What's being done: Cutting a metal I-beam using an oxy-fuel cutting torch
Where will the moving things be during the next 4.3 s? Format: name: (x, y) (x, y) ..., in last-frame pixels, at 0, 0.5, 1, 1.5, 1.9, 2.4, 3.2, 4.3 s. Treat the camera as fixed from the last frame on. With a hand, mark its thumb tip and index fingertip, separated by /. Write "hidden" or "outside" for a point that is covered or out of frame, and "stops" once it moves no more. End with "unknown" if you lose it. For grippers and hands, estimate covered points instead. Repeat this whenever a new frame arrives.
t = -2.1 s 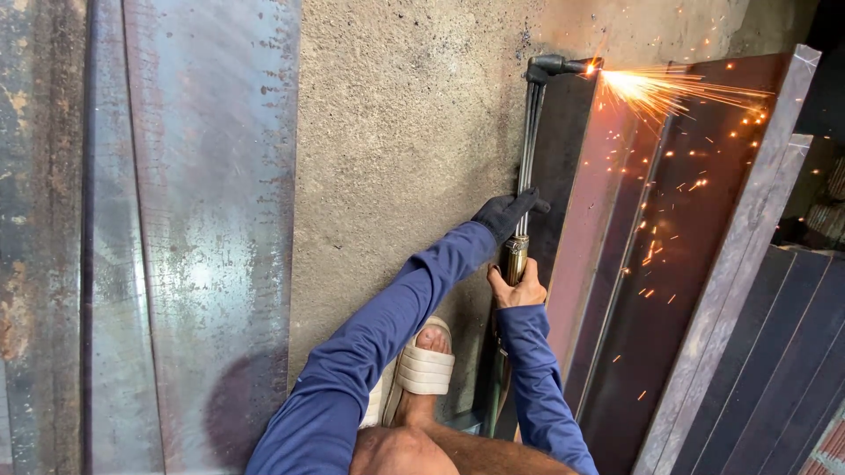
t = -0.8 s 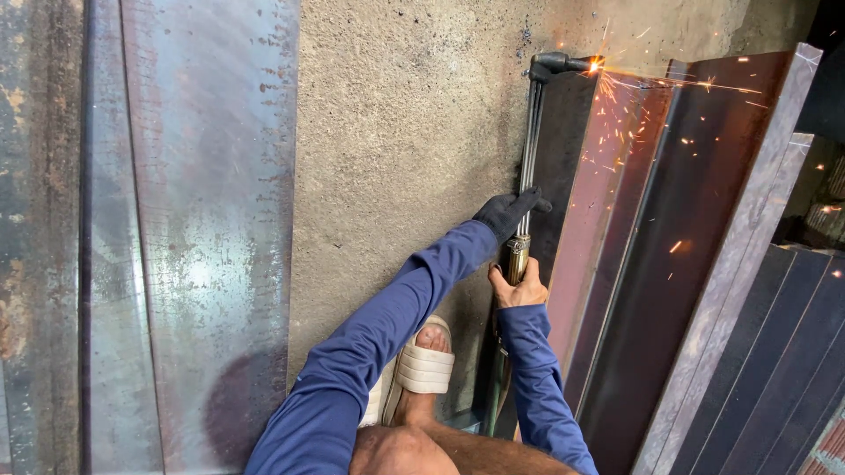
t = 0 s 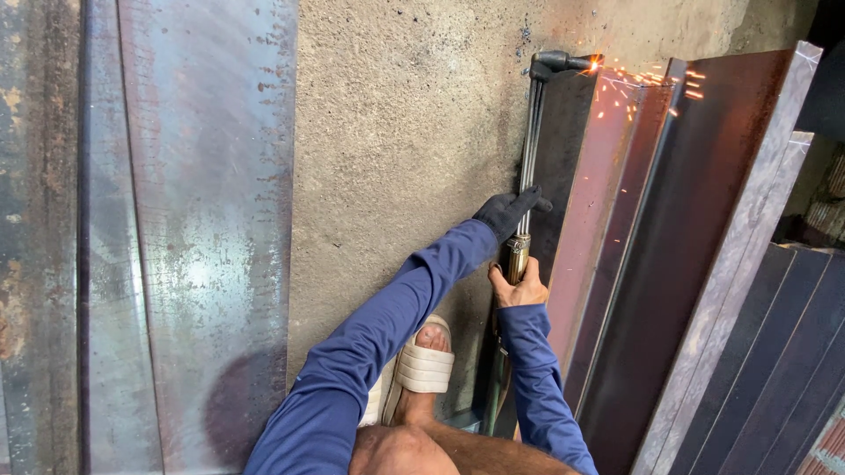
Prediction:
oxy-fuel cutting torch: (523, 232) (523, 233) (523, 233) (523, 233) (524, 233) (524, 233) (524, 234) (747, 294)
left hand: (550, 187)/(547, 209) (547, 187)/(551, 201) (548, 185)/(549, 208) (553, 184)/(536, 216) (552, 184)/(536, 214) (551, 185)/(538, 213) (553, 184)/(536, 214) (618, 319)/(621, 322)
right hand: (494, 267)/(517, 266) (494, 267)/(517, 266) (494, 267)/(517, 266) (494, 266)/(518, 265) (494, 266)/(518, 265) (493, 267)/(518, 265) (492, 266)/(517, 266) (707, 358)/(696, 311)

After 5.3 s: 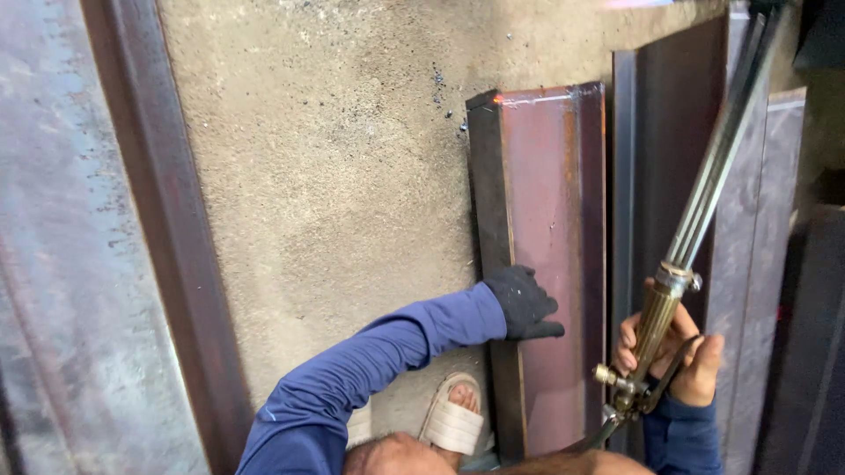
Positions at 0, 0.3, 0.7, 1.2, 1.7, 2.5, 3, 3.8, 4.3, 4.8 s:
oxy-fuel cutting torch: (679, 261) (684, 267) (681, 245) (684, 243) (656, 253) (645, 282) (634, 271) (611, 259) stops
reddish steel I-beam: (549, 303) (583, 289) (620, 295) (602, 293) (559, 295) (529, 324) stops
left hand: (562, 331)/(543, 310) (563, 322)/(562, 336) (597, 340)/(597, 334) (569, 330)/(573, 334) (558, 331)/(558, 338) (667, 279)/(668, 269) (652, 256)/(656, 274) (636, 267)/(606, 260) stops
right hand: (718, 341)/(649, 284) (700, 330)/(654, 285) (690, 303)/(653, 263) (700, 300)/(662, 265) (683, 309)/(634, 276) (662, 334)/(624, 300) (663, 330)/(627, 295) (627, 307)/(614, 281) stops

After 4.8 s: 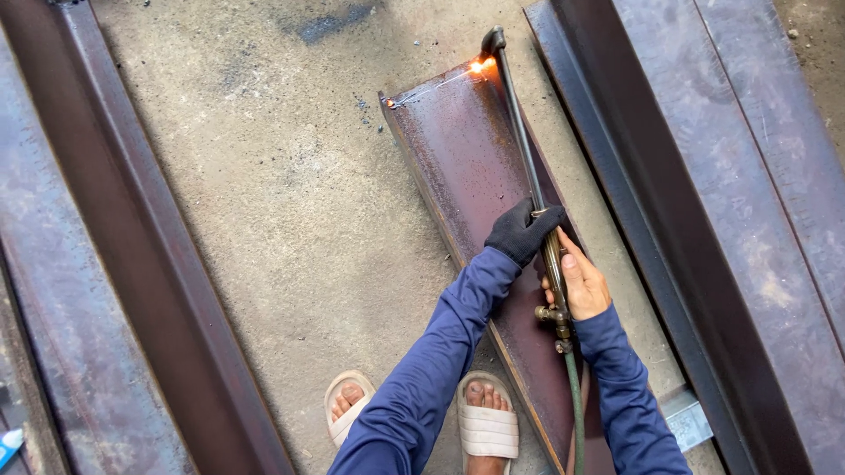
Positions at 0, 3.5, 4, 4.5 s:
oxy-fuel cutting torch: (540, 211) hidden hidden outside
thin metal rod: hidden (556, 388) (595, 341) (567, 321)
left hand: (564, 210)/(549, 213) outside (632, 361)/(651, 378) (646, 393)/(667, 406)

